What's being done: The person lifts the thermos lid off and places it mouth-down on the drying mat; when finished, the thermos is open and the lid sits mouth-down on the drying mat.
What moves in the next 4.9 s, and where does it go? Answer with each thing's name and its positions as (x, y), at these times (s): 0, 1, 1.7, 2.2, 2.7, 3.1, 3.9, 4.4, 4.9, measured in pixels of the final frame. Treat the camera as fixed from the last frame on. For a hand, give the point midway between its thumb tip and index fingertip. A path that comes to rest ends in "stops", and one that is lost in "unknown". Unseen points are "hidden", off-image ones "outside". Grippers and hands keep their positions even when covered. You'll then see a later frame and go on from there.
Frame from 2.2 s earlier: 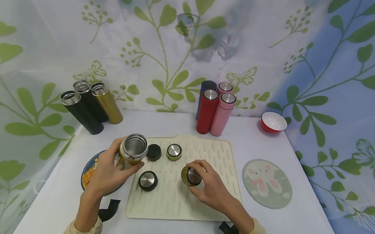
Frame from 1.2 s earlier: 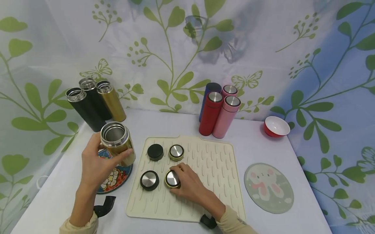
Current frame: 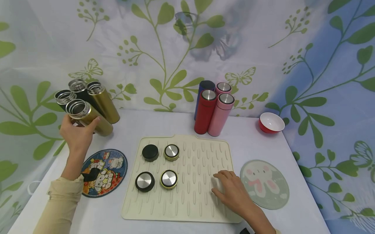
gold thermos body: (91, 118) (97, 116) stops
left hand: (91, 113) (92, 109) (92, 111) (101, 117) (135, 114) (159, 115) (190, 113) (201, 108) (207, 106)
right hand: (215, 184) (219, 191) stops

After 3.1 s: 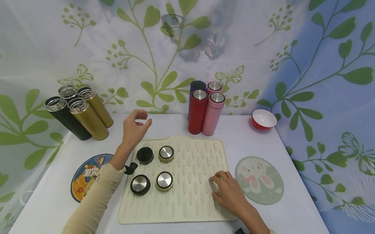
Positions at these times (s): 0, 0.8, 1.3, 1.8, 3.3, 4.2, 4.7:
red thermos body: (197, 116) (197, 116) (197, 116) (197, 115) (194, 125) (182, 141) (178, 149)
red thermos lid: (199, 97) (199, 97) (199, 97) (199, 97) (188, 104) (178, 116) (183, 130)
left hand: (151, 117) (182, 113) (192, 108) (199, 106) (197, 114) (186, 128) (186, 141)

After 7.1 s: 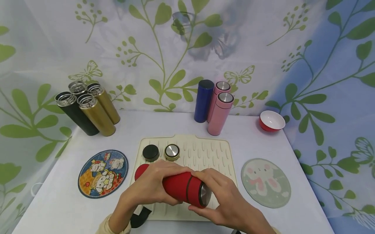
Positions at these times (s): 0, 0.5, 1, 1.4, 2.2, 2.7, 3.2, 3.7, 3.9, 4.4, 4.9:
red thermos body: (164, 181) (162, 183) (162, 178) (160, 180) (163, 178) (159, 180) (161, 180) (158, 177) (151, 173) (140, 163) (135, 162)
red thermos lid: (199, 192) (199, 191) (203, 186) (200, 186) (203, 183) (199, 183) (200, 181) (204, 175) (203, 173) (197, 166) (193, 158)
left hand: (191, 187) (190, 188) (190, 185) (189, 184) (191, 183) (188, 183) (189, 182) (180, 177) (168, 172) (148, 161) (144, 159)
right hand: (192, 192) (194, 192) (196, 184) (194, 190) (197, 181) (194, 189) (194, 175) (197, 181) (199, 177) (193, 167) (192, 158)

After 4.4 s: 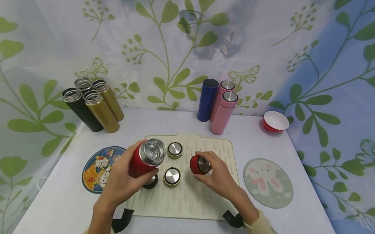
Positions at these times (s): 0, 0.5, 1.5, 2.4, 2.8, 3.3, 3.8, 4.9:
red thermos body: (144, 159) (140, 158) (137, 157) (136, 145) (133, 133) (128, 120) (129, 110) (126, 104)
red thermos lid: (200, 164) (196, 156) (197, 150) stops
left hand: (153, 158) (149, 156) (146, 155) (142, 143) (137, 130) (130, 114) (127, 102) (122, 94)
right hand: (197, 165) (195, 156) (198, 150) (221, 176) (226, 188) (226, 191) stops

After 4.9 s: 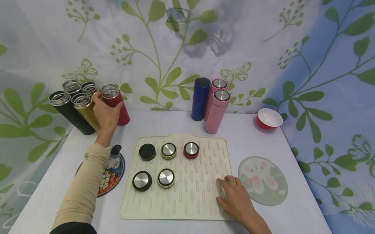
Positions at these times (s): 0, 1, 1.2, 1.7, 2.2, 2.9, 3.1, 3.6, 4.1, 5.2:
blue thermos with lid: (200, 99) (200, 99) (200, 99) (200, 99) (200, 99) (200, 99) (200, 99) (200, 99) (201, 99) (185, 99)
left hand: (113, 96) (107, 96) (106, 96) (111, 104) (150, 105) (187, 99) (190, 98) (197, 95) (203, 94) (187, 95)

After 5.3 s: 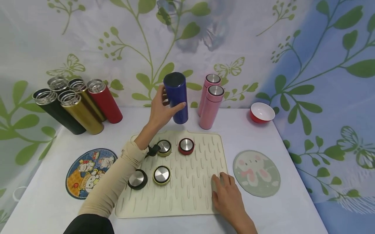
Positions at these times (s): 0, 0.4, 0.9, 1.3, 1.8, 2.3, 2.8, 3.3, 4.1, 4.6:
blue thermos with lid: (177, 98) (171, 103) (157, 127) (157, 148) (165, 169) (160, 177) (158, 174) (156, 165) (166, 152) (165, 150)
left hand: (181, 94) (174, 100) (161, 125) (164, 147) (172, 172) (176, 177) (175, 176) (175, 168) (183, 155) (179, 150)
right hand: (216, 185) (217, 185) (217, 185) (214, 180) (199, 170) (182, 173) (183, 174) (183, 167) (191, 154) (190, 149)

